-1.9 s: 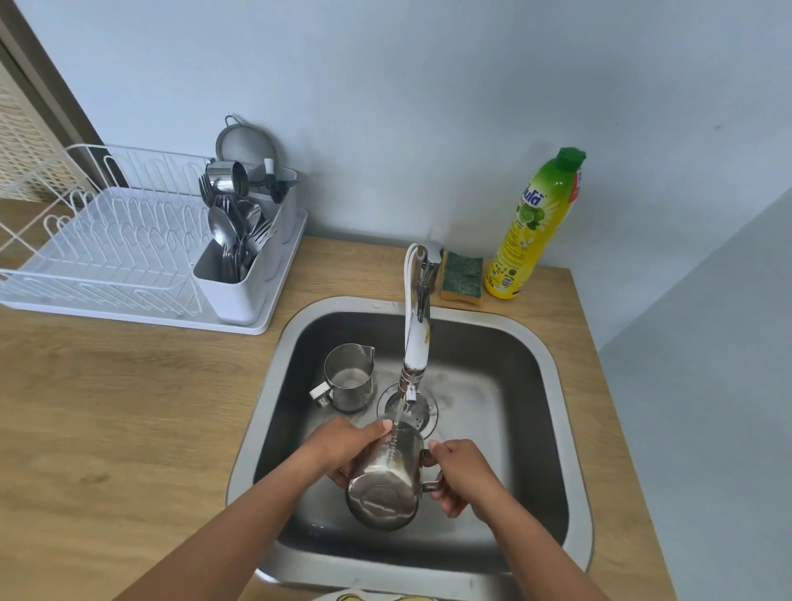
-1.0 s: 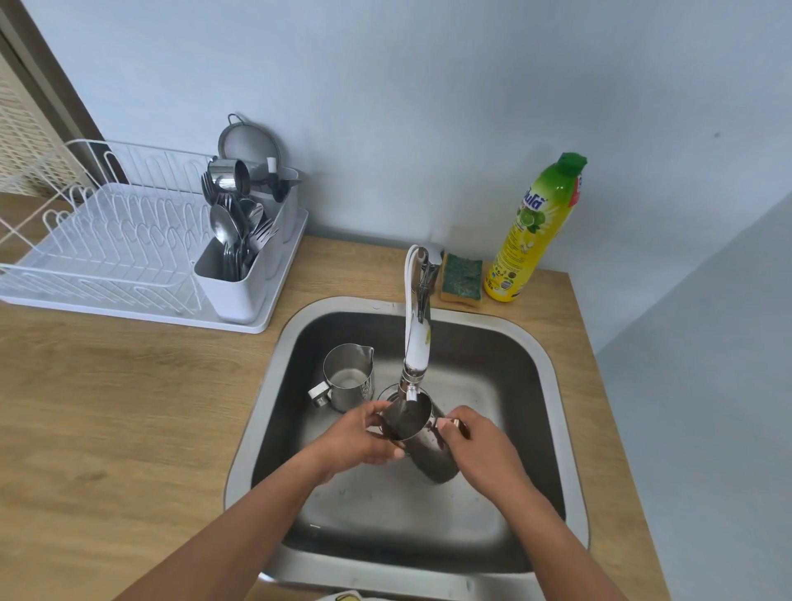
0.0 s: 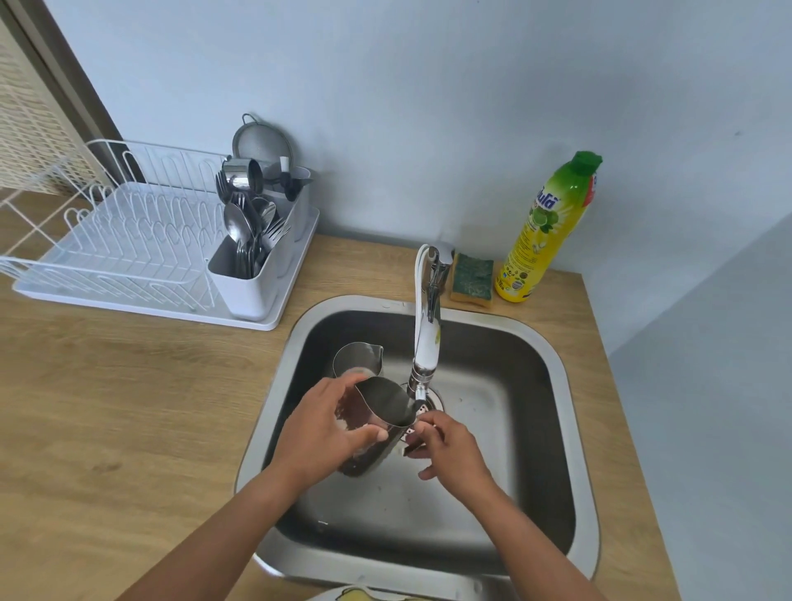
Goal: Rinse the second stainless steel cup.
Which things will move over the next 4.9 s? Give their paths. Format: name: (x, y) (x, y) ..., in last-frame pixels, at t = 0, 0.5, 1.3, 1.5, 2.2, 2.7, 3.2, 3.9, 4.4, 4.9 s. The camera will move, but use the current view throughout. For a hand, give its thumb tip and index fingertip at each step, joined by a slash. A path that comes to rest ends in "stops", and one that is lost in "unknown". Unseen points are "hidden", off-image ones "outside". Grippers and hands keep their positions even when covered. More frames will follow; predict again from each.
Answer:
large stainless steel cup: (375, 424) (414, 465) (411, 387) (400, 388) (387, 448) (413, 422) (415, 431) (399, 464) (400, 475) (402, 471)
left hand: (388, 433)/(375, 378) (405, 445)/(393, 422) (405, 419)/(388, 363) (395, 418)/(378, 359) (390, 448)/(370, 401) (405, 453)/(390, 395) (413, 454)/(390, 399) (402, 424)/(387, 411) (401, 412)/(385, 443) (400, 410)/(384, 440)
right hand: (422, 427)/(410, 428) (445, 424)/(448, 438) (448, 400)/(451, 405) (437, 408)/(434, 409) (430, 434)/(431, 446) (447, 433)/(451, 443) (453, 433)/(453, 444) (443, 435)/(439, 447) (443, 434)/(442, 460) (443, 428)/(440, 455)

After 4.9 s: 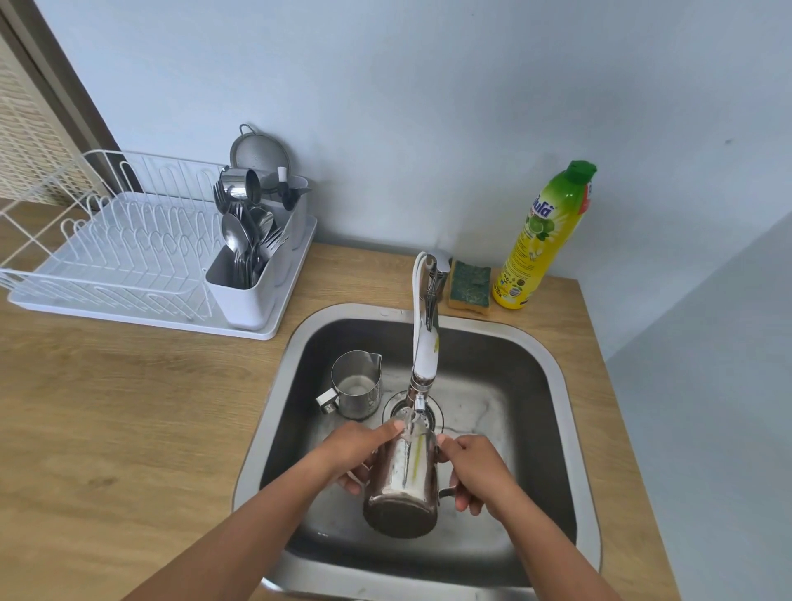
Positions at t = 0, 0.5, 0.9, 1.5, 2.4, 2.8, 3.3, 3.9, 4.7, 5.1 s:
large stainless steel cup: (402, 481) (406, 462) (427, 453) (415, 397) (389, 468) (434, 441) (417, 398) (383, 431) (407, 433) (412, 432)
left hand: (399, 419)/(384, 450) (399, 415)/(398, 431) (410, 428)/(411, 421) (406, 428)/(390, 366) (394, 442)/(377, 424) (414, 464)/(408, 418) (409, 428)/(391, 367) (387, 434)/(372, 382) (404, 448)/(381, 400) (410, 444)/(389, 397)
right hand: (443, 437)/(440, 464) (443, 421)/(441, 439) (451, 410)/(454, 426) (444, 414)/(439, 424) (429, 439)/(426, 457) (460, 433)/(463, 442) (447, 419)/(446, 426) (424, 431)/(420, 445) (449, 428)/(441, 443) (453, 436)/(445, 450)

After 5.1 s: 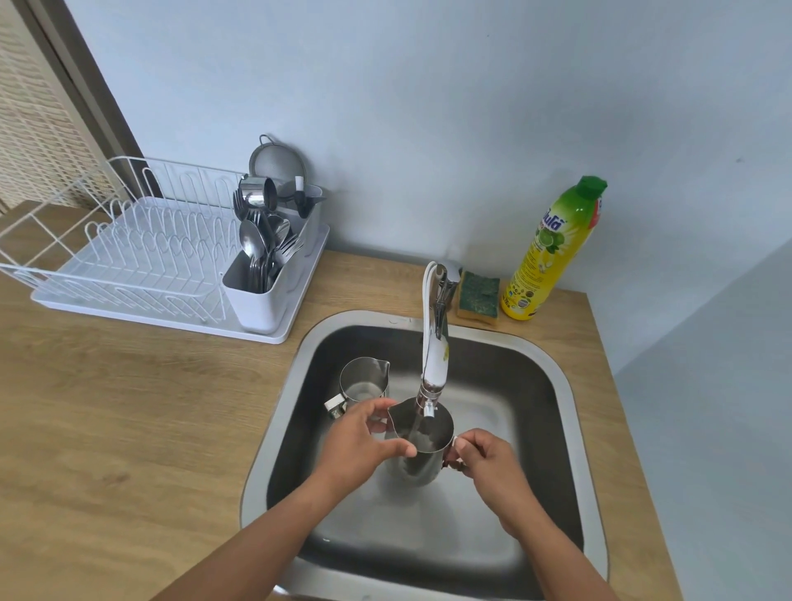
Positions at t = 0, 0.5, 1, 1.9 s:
large stainless steel cup: (420, 440) (413, 459) (419, 471) (418, 460)
left hand: (418, 452)/(397, 404) (420, 443)/(395, 408) (419, 437)/(399, 420) (392, 398)/(388, 404)

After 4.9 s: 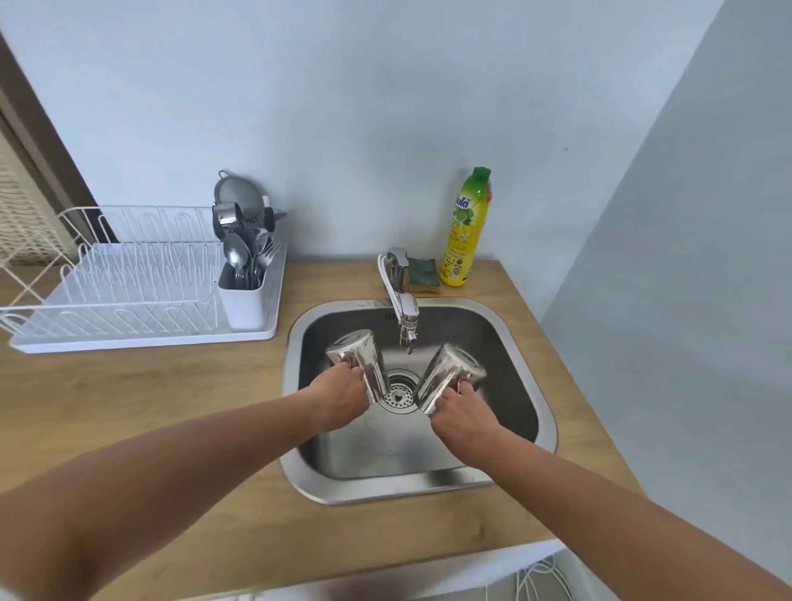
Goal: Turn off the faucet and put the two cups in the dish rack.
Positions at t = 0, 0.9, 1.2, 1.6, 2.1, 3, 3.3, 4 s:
large stainless steel cup: (448, 378) (480, 408) (477, 407) (281, 320) (130, 234) (152, 245) (154, 254) (134, 265)
small stainless steel cup: (359, 364) (361, 403) (333, 390) (160, 317) outside (68, 241) (88, 252) (64, 264)
left hand: (347, 396)/(349, 395) (353, 393)/(356, 413) (310, 391)/(332, 402) (134, 316)/(160, 332) outside (45, 263)/(57, 267) (57, 273)/(73, 275) (64, 291)/(92, 289)
right hand: (453, 421)/(444, 419) (504, 422)/(496, 431) (515, 425)/(499, 443) (332, 316)/(299, 341) (135, 244)/(139, 263) (158, 281)/(161, 287) (162, 290)/(160, 292) (148, 298)/(132, 289)

